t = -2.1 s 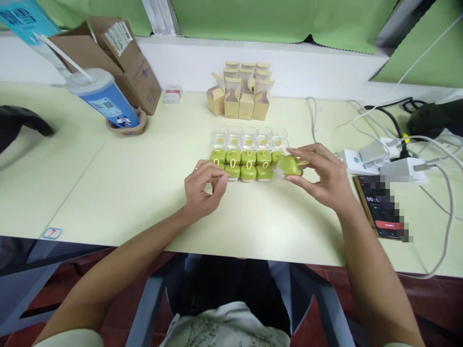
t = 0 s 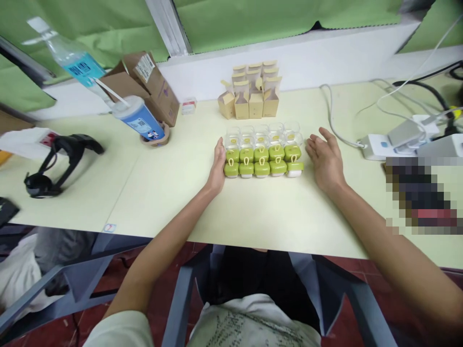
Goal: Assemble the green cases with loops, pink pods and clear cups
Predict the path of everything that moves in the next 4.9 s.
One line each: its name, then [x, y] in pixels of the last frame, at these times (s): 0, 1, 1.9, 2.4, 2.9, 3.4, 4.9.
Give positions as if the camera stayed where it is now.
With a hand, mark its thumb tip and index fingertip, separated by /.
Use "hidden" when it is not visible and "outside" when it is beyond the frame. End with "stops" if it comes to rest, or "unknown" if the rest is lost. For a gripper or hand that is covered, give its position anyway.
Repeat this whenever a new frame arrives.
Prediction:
green case with loop: [232, 156] [232, 156] [232, 156] [232, 156] [228, 153] [228, 125] [231, 132]
right hand: [313, 140]/[315, 128] [304, 145]/[308, 133] [312, 142]/[321, 136] [311, 144]/[314, 139] [312, 144]/[312, 141] [311, 144]/[311, 141] [309, 147]/[309, 143]

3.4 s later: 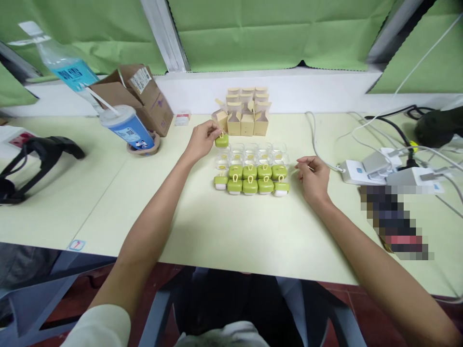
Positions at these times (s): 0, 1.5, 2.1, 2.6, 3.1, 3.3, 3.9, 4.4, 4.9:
green case with loop: [221, 182] [221, 182] [221, 182] [221, 182] [223, 173] [223, 170] [226, 155] [238, 144] [238, 146]
left hand: [221, 131]/[220, 132] [226, 149]/[226, 144] [226, 148]/[227, 144] [225, 147]/[228, 145] [225, 145]/[229, 141] [225, 143]/[228, 140] [223, 148]/[229, 146] [228, 149]/[235, 142] [228, 148]/[236, 142]
right hand: [299, 165]/[299, 162] [297, 167]/[297, 163] [296, 167]/[296, 164] [258, 164]/[250, 164] [216, 181]/[212, 178] [219, 180]/[211, 178] [233, 144]/[223, 150] [241, 134]/[235, 140] [241, 139]/[235, 143]

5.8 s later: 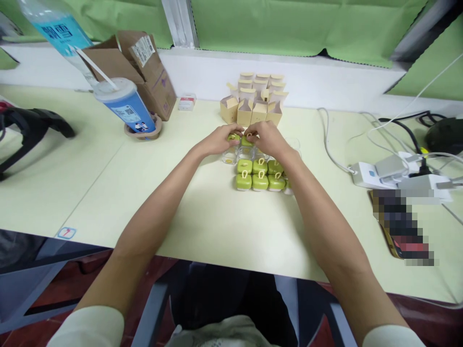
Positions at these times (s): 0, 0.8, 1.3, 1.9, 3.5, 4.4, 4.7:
green case with loop: [245, 166] [245, 166] [245, 166] [243, 169] [262, 141] stops
left hand: [238, 143]/[246, 133] [234, 153]/[241, 133] [232, 157]/[237, 136] [232, 163]/[241, 138] [233, 163]/[242, 138] [234, 162]/[244, 129] [233, 151]/[239, 127]
right hand: [250, 138]/[242, 136] [256, 160]/[254, 161] [266, 163]/[263, 163] [250, 164]/[248, 169] [264, 139]/[259, 138] [245, 158]/[243, 155] unknown

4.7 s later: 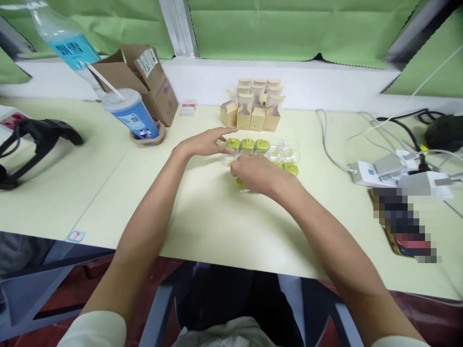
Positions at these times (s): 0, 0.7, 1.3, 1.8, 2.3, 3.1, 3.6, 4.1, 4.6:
green case with loop: [243, 179] [239, 171] [279, 137] [276, 143] stops
green case with loop: [260, 169] [260, 169] [260, 169] [260, 169] [260, 169] [259, 170] [297, 136] [293, 143] [292, 143]
left hand: [233, 153]/[239, 130] [235, 142]/[237, 136] [234, 139]/[236, 140] [238, 167]/[245, 134] [234, 168]/[244, 137] [238, 146]/[240, 128] [233, 168]/[242, 135] stops

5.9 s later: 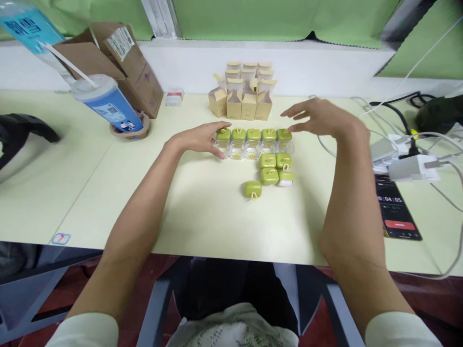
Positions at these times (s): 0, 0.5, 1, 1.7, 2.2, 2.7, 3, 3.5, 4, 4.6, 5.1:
green case with loop: [252, 189] [240, 163] [225, 131] [223, 146] stops
green case with loop: [268, 161] [268, 161] [268, 161] [268, 161] [268, 161] [267, 161] [256, 136] [240, 143] stops
green case with loop: [269, 176] [269, 176] [269, 176] [269, 176] [269, 176] [269, 176] [269, 176] [269, 176] [269, 176] [269, 176] [265, 154]
left hand: [228, 159]/[234, 124] [219, 154]/[222, 103] [223, 162]/[234, 115] [222, 160]/[234, 112] [224, 161]/[235, 114] [226, 160]/[234, 117] [234, 163]/[241, 112] [238, 160]/[244, 113] [238, 160]/[244, 114] [227, 164]/[235, 113] [243, 159]/[249, 122]
right hand: [290, 129]/[282, 120] [239, 189]/[235, 189] [224, 140]/[212, 126] [224, 151]/[218, 145] [239, 147]/[240, 139] [271, 160]/[274, 155] [264, 131]/[264, 134] [247, 137]/[242, 141] [244, 142]/[241, 144] [242, 146]/[241, 141] unknown

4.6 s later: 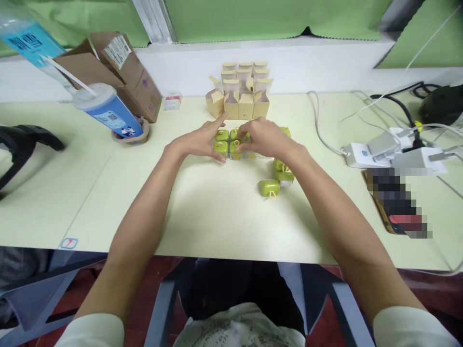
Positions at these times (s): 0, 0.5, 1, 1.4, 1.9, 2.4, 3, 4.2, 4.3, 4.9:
green case with loop: [269, 188] [262, 162] [250, 120] [259, 127] [254, 142] [253, 146] stops
green case with loop: [280, 165] [280, 165] [280, 165] [280, 165] [280, 165] [280, 165] [280, 165] [275, 140] [273, 135] [267, 143]
left hand: [226, 165]/[233, 115] [241, 160]/[247, 122] [243, 157]/[246, 127] [229, 164]/[234, 118] [230, 161]/[238, 117] [229, 161]/[237, 119] [229, 162]/[236, 120] [223, 161]/[232, 118] stops

